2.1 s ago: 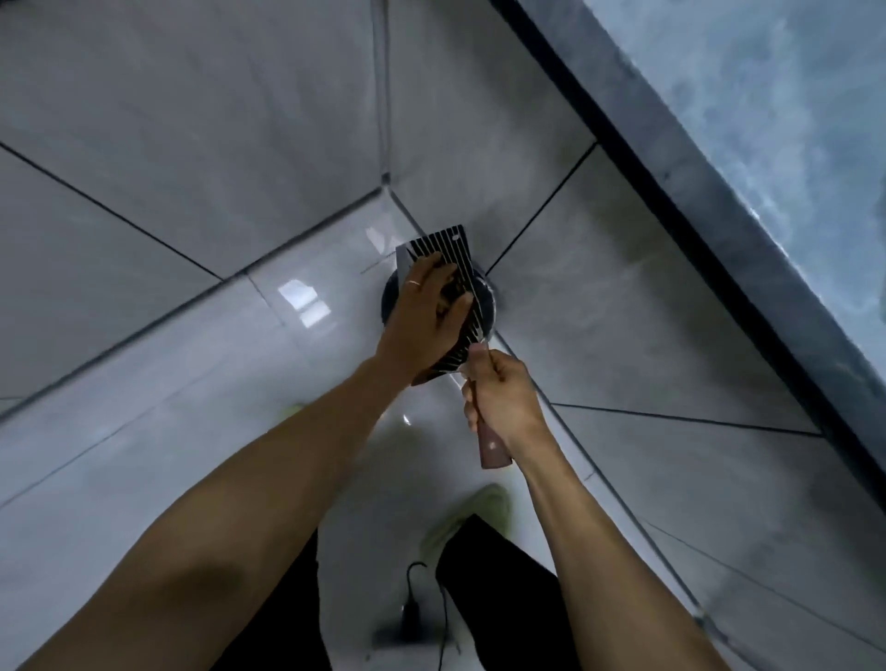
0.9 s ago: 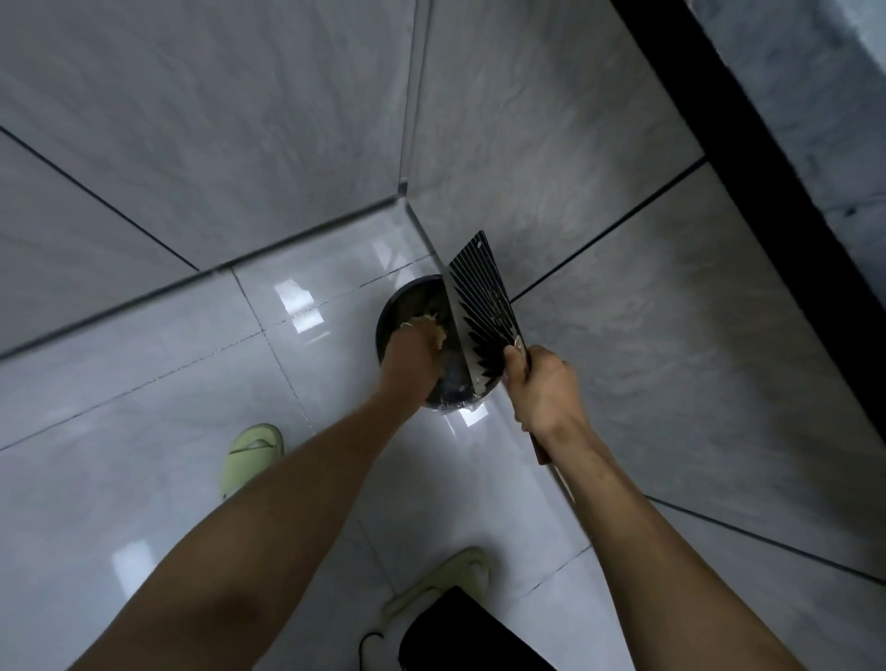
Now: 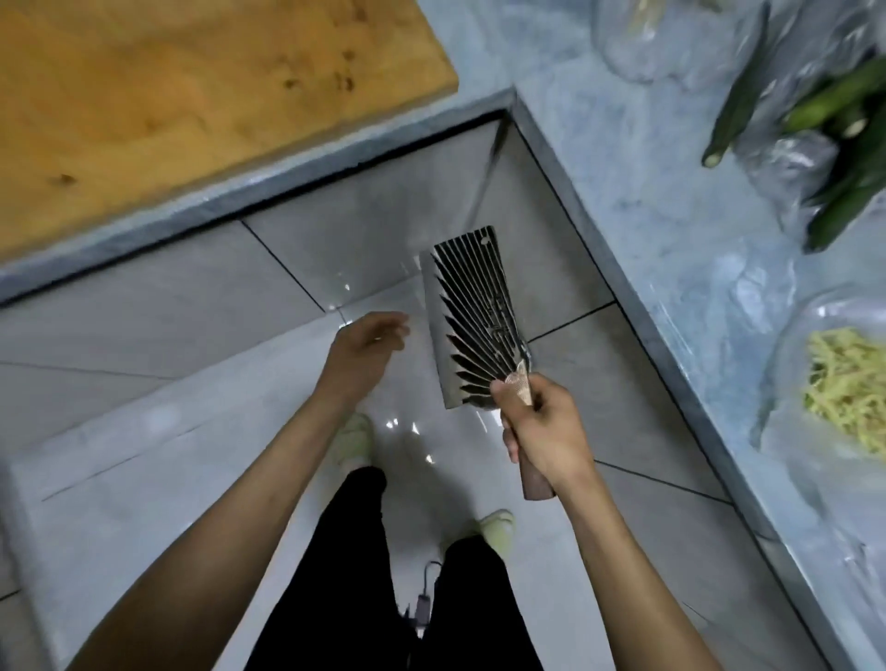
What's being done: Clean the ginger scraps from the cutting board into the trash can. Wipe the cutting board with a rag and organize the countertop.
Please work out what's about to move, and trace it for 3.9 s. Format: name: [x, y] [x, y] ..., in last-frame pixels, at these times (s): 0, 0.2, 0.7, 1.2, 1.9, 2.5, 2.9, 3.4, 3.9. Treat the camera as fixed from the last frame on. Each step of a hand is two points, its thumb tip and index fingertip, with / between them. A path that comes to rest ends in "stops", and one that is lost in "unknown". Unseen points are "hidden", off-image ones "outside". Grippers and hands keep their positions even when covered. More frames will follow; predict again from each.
cleaver with black striped blade and wooden handle: [485, 332] [443, 265] [457, 5] outside outside outside stops
dark gray and green rag: hidden outside outside outside outside outside outside outside [40, 103]
left hand: [389, 343]/[408, 325] [329, 273]/[340, 260] [281, 39]/[301, 40] [336, 10]/outside [345, 22]/outside [53, 28]/[60, 4] outside outside outside/[13, 80]
right hand: [494, 384]/[510, 411] [447, 329]/[463, 358] [487, 22]/[485, 74] outside outside outside outside outside/[25, 6] [97, 38]/[79, 42]

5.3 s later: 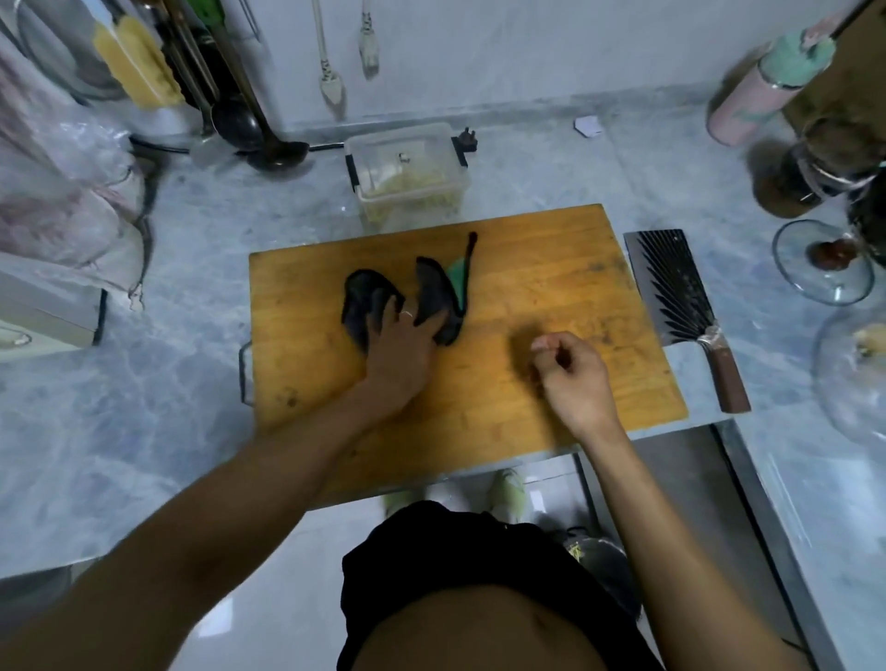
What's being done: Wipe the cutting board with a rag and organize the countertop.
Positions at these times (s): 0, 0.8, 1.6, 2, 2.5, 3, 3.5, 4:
dark gray and green rag: [411, 300] [494, 304] [671, 318] [643, 331] [445, 409] [142, 470] [123, 312] [143, 243]
left hand: [431, 330]/[447, 300] [468, 333]/[495, 312] [619, 351]/[649, 333] [579, 375]/[603, 367] [403, 452]/[419, 435] [228, 458]/[205, 437] [210, 319]/[210, 296] [238, 263]/[243, 235]
right hand: [540, 349]/[528, 348] [617, 325]/[608, 335] [724, 256]/[713, 265] [688, 272]/[679, 286] [530, 292]/[532, 316] [348, 340]/[361, 358] [334, 305]/[345, 324] [351, 250]/[337, 256]

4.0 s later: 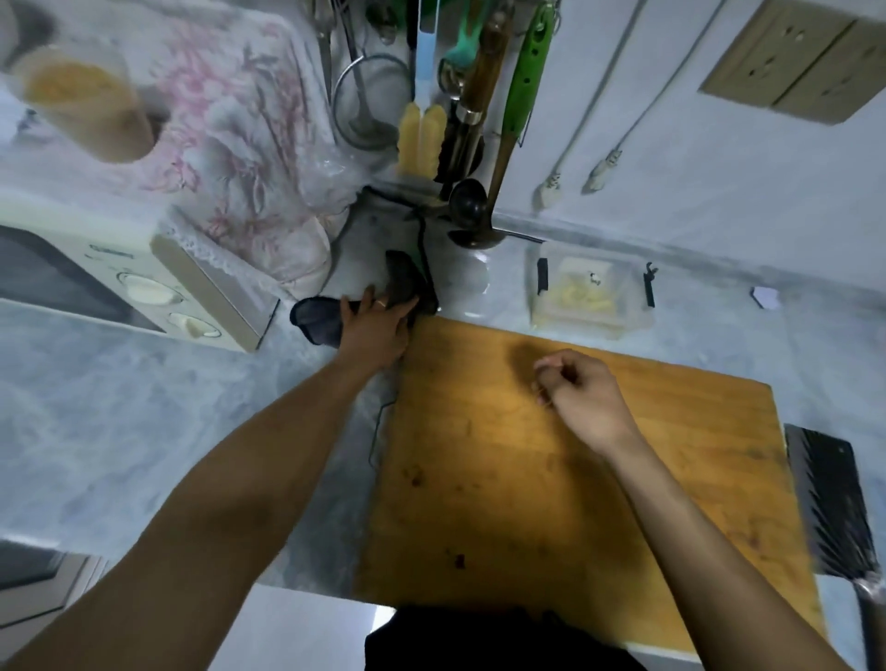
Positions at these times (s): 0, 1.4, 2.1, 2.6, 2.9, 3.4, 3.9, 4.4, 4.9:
dark gray and green rag: [371, 302] [484, 270] [594, 300] [707, 324] [707, 324] [573, 286] [605, 299] [751, 335] outside
clear plastic container with black clips: [592, 293] [588, 290] [626, 289] [589, 286] [450, 298] [398, 263] stops
left hand: [402, 318]/[414, 293] [452, 300]/[469, 274] [510, 328]/[500, 288] [492, 284]/[507, 283] [401, 292]/[408, 324] [359, 267]/[357, 275] [477, 334]/[486, 332] [617, 352]/[616, 336] [762, 416]/[764, 404]
right hand: [542, 367]/[530, 370] [661, 302]/[652, 321] [689, 326]/[682, 351] [664, 321]/[668, 357] [530, 311]/[533, 343] [533, 309]/[540, 309] [542, 319]/[543, 301] [641, 339]/[630, 316] [791, 413]/[792, 382]

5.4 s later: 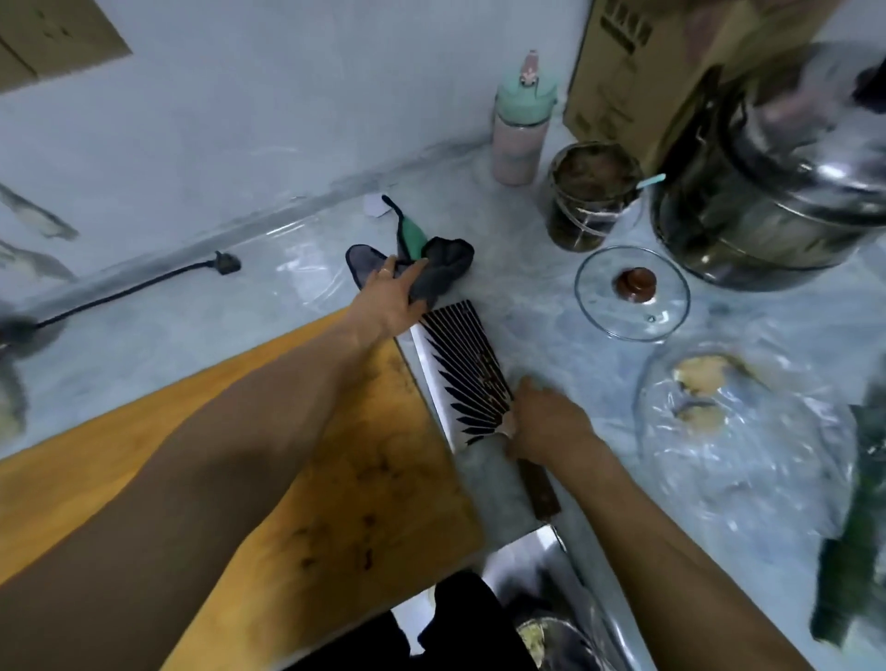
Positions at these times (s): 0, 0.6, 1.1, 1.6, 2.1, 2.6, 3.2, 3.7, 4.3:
cleaver with black striped blade and wooden handle: [467, 385] [610, 357] [594, 392] [515, 378] [470, 375] [492, 359] stops
dark gray and green rag: [413, 268] [521, 453] [502, 419] [426, 610] [282, 471] outside outside outside outside
clear plastic container with black clips: [8, 401] [8, 401] [8, 401] [8, 401] [8, 401] [8, 401] outside [23, 399] [192, 329]
left hand: [424, 303]/[421, 261] [494, 459]/[510, 422] [473, 403]/[499, 376] [379, 463]/[406, 450] [282, 438]/[285, 406] [40, 522]/[53, 490] outside outside outside
right hand: [501, 441]/[519, 391] [638, 427]/[638, 439] [628, 472]/[634, 486] [549, 450]/[557, 462] [517, 426]/[518, 421] [238, 405]/[252, 402] outside outside [147, 352]/[162, 346]

